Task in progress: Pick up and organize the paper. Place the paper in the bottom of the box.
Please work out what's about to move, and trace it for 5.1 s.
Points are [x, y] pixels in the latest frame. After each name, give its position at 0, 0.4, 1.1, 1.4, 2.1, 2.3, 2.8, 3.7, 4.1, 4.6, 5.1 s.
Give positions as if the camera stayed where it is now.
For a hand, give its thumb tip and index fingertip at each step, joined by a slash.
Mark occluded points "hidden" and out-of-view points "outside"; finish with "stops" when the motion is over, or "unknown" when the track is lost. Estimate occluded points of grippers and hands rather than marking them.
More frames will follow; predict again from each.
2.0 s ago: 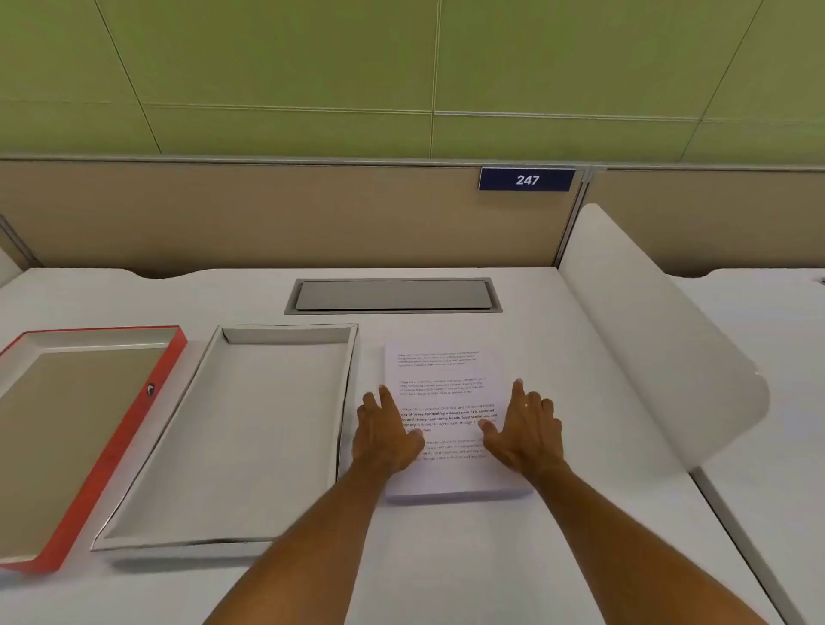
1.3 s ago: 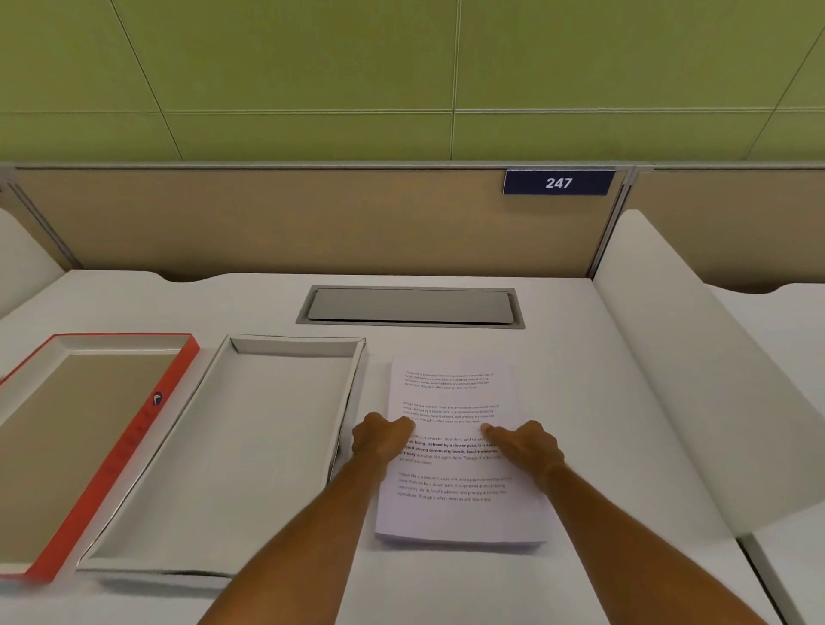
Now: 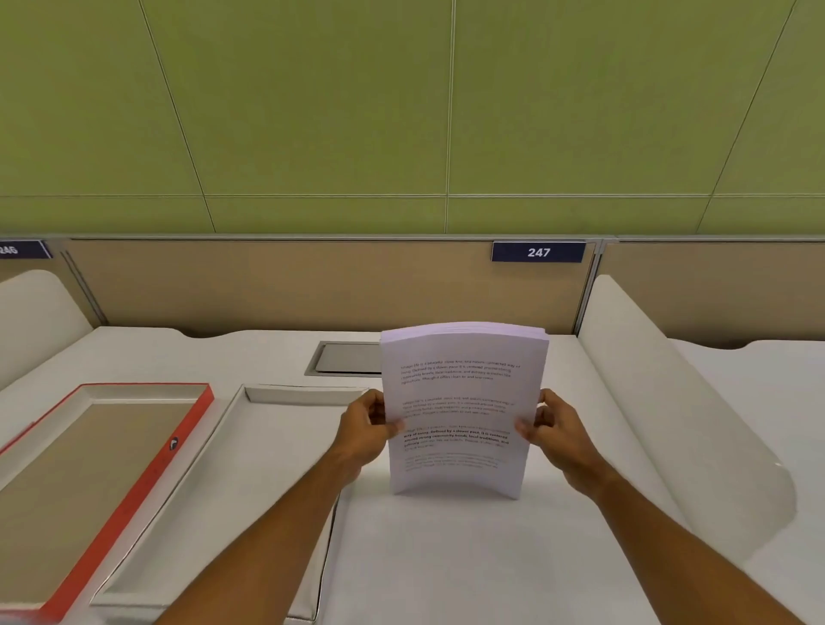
stack of printed paper: [460, 412] [463, 416] [463, 412] [461, 414] [461, 412] [451, 404] [348, 416] [260, 480] [262, 485] [252, 487] [247, 484]
left hand: [403, 426]/[396, 409] [413, 330]/[409, 339] [399, 325]/[401, 349] [393, 394]/[391, 380] [395, 403]/[389, 394] [376, 390]/[371, 382] [275, 397]/[273, 391] [228, 443]/[212, 445] [241, 445]/[232, 442] [251, 447]/[220, 428] [195, 585]/[207, 475]
right hand: [516, 424]/[516, 409] [525, 337]/[514, 352] [529, 335]/[516, 346] [518, 403]/[520, 390] [520, 415]/[519, 408] [512, 399]/[507, 393] [412, 397]/[404, 399] [320, 450]/[322, 453] [313, 459]/[320, 454] [290, 476]/[294, 480] [264, 587]/[313, 497]

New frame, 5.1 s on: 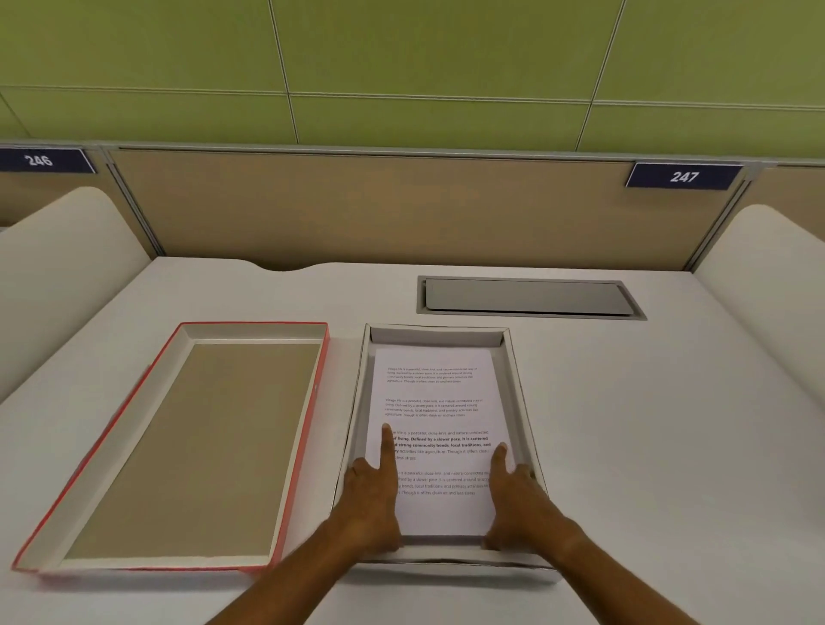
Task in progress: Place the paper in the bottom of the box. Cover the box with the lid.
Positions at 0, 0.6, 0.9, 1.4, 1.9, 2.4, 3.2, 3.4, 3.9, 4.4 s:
red box lid: [209, 434] [209, 434] [209, 434] [209, 434] [209, 434] [209, 434] [209, 434] [220, 425] [210, 407] [281, 377]
left hand: [410, 535]/[389, 425] [428, 517]/[385, 422] [400, 384]/[393, 406] [370, 371]/[393, 397] [373, 365]/[400, 393] [411, 405]/[383, 398] [303, 490]/[276, 451] [290, 489]/[279, 479] [235, 413]/[240, 421] [78, 321]/[114, 309]
right hand: [478, 534]/[498, 444] [475, 531]/[498, 442] [460, 419]/[469, 442] [483, 389]/[473, 407] [487, 390]/[471, 412] [444, 410]/[472, 385] [314, 480]/[363, 393] [299, 469]/[354, 392] [308, 415]/[357, 377] [328, 407]/[313, 419]

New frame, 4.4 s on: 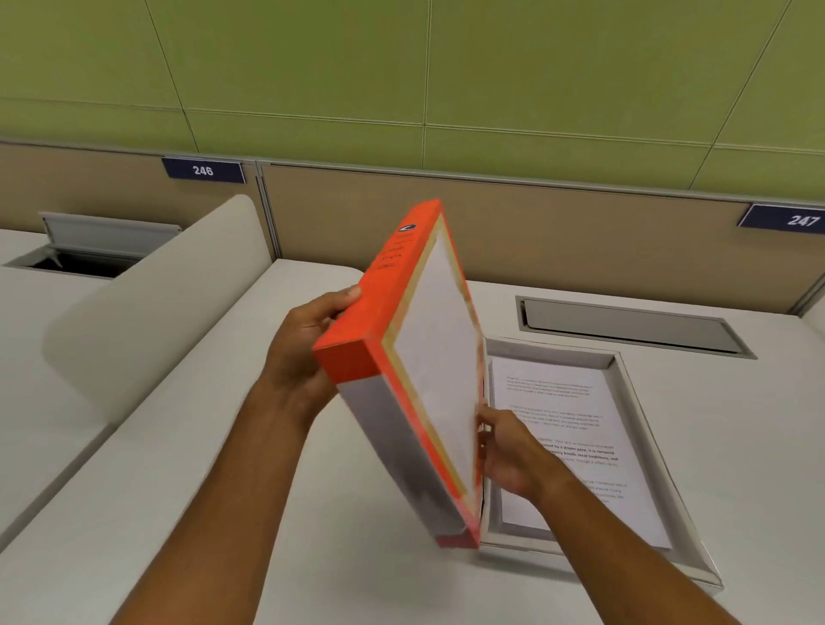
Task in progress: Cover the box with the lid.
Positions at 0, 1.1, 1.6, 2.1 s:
red box lid: [419, 374] [579, 432] [574, 441] [570, 445]
left hand: [364, 301]/[387, 294] [488, 427]/[485, 445] [484, 437]/[483, 453] [486, 418]/[477, 419]
right hand: [480, 403]/[459, 413] [673, 431]/[661, 432] [662, 444]/[660, 455] [660, 436]/[660, 439]

